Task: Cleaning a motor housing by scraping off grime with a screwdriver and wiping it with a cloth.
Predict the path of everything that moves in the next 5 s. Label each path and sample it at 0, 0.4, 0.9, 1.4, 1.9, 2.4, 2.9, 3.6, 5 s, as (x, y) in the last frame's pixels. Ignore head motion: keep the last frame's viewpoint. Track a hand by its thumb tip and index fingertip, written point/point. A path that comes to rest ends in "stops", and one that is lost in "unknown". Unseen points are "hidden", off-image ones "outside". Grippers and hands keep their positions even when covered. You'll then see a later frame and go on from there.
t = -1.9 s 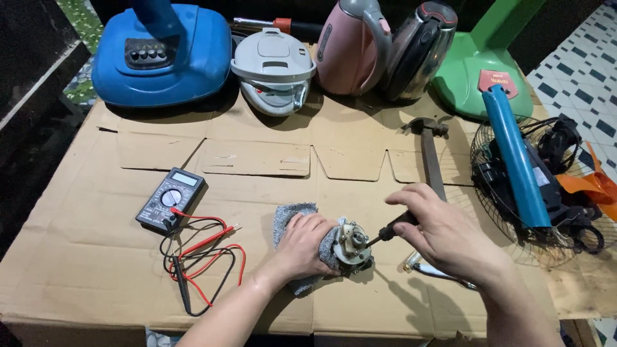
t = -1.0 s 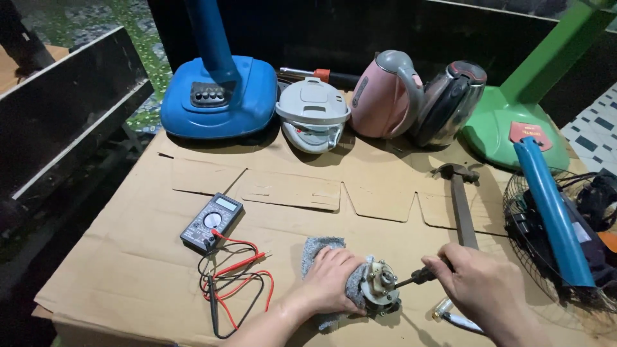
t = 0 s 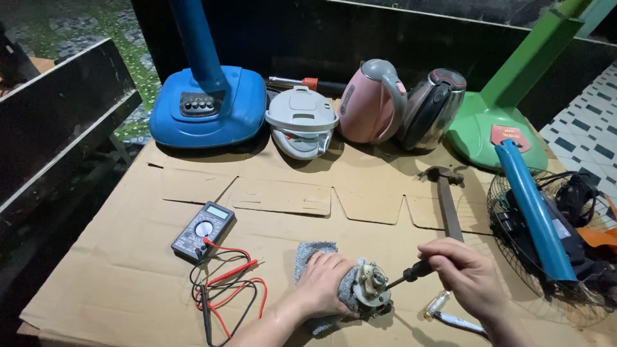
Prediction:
right hand: (430, 261)/(421, 250) (421, 264)/(428, 250) (432, 255)/(428, 238) (432, 258)/(424, 234) (432, 251)/(422, 231) (432, 268)/(421, 245) (434, 255)/(416, 233) (419, 260)/(422, 246) (405, 275)/(403, 268)

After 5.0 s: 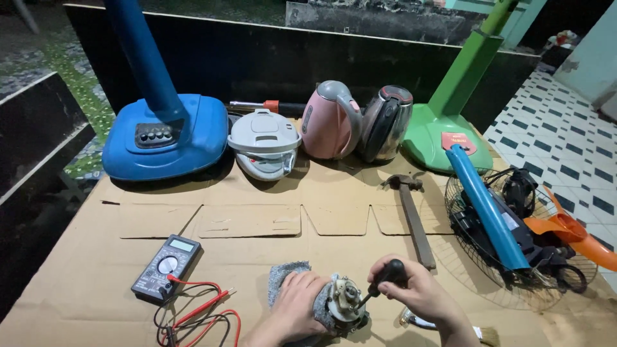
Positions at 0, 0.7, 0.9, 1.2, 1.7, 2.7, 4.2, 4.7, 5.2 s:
right hand: (376, 285)/(373, 278) (381, 286)/(383, 275) (389, 285)/(389, 275) (385, 289)/(386, 279) (377, 293)/(379, 281) (378, 294)/(379, 283) (401, 279)/(383, 263) (390, 264)/(380, 250) (382, 262)/(378, 248)

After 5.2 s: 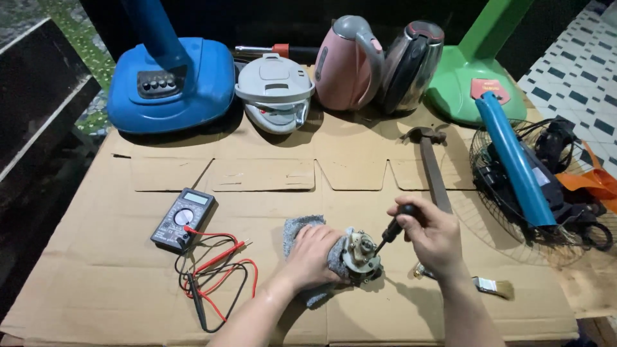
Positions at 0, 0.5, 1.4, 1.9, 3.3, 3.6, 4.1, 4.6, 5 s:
black-handled screwdriver: (391, 231) (416, 254) (400, 258) (399, 258) (403, 264) (411, 263) (405, 257) (403, 263) (410, 265)
right hand: (400, 216)/(397, 202) (415, 253)/(417, 244) (393, 259)/(397, 250) (390, 258)/(397, 249) (399, 257)/(407, 246) (435, 263)/(423, 269) (425, 245)/(417, 261) (415, 251)/(411, 268) (419, 252)/(414, 268)

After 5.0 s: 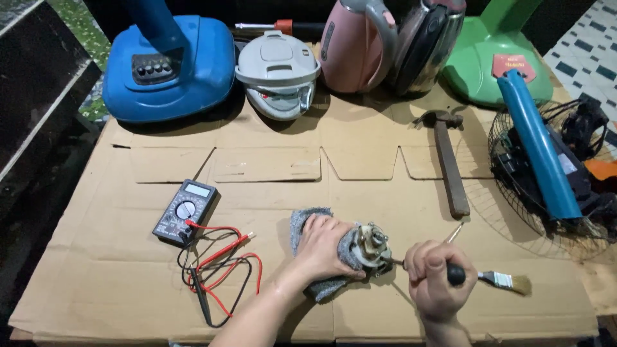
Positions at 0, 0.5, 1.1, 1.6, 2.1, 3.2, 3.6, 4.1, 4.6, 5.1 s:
black-handled screwdriver: (422, 268) (419, 262) (412, 263) (401, 261) (410, 242) (404, 240) (428, 258) (436, 276) (413, 266) (417, 261)
right hand: (433, 256)/(427, 271) (428, 251)/(423, 267) (389, 267)/(404, 276) (382, 271)/(397, 275) (403, 252)/(415, 256) (389, 225)/(395, 246) (450, 233)/(446, 254) (456, 278)/(449, 283) (405, 272)/(414, 278) (407, 259)/(411, 269)

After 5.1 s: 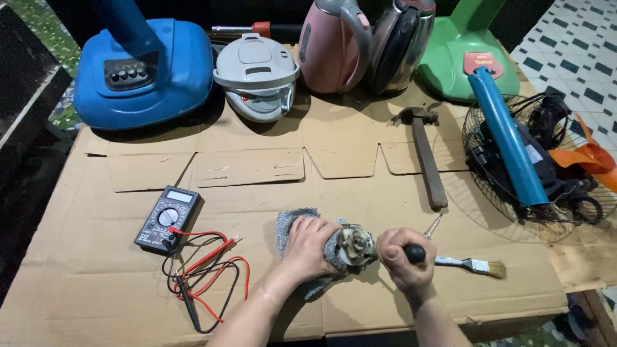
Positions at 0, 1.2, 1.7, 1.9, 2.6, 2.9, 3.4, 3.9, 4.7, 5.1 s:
black-handled screwdriver: (397, 254) (405, 270) (410, 263) (399, 255) (390, 264) stops
thin clear-handled tester screwdriver: (429, 232) (429, 232) (429, 232) (429, 232) (429, 237) (432, 239) (410, 265) (400, 264) (392, 260) (407, 245)
right hand: (388, 251)/(392, 261) (389, 251)/(396, 262) (374, 256)/(383, 247) (384, 263)/(380, 253) (427, 256)/(408, 242) (413, 256)/(409, 247) (416, 269)/(430, 261) (401, 270)/(413, 261) (382, 263)/(374, 255) (402, 246)/(404, 239)

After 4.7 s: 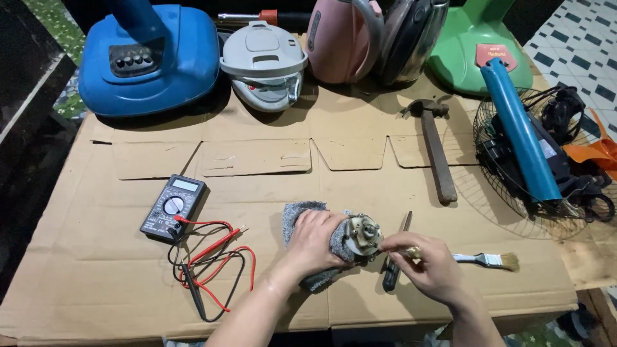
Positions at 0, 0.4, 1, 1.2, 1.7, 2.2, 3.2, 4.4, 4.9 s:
thin clear-handled tester screwdriver: (401, 251) (418, 236) (400, 230) (405, 247) (410, 240) (410, 244) (393, 231) (409, 239) (392, 236)
right hand: (391, 253)/(382, 246) (412, 237)/(413, 229) (393, 232)/(393, 226) (396, 255)/(392, 244) (409, 246)/(405, 232) (401, 248)/(398, 243) (384, 237)/(380, 235) (399, 243)/(405, 233) (381, 241)/(386, 233)

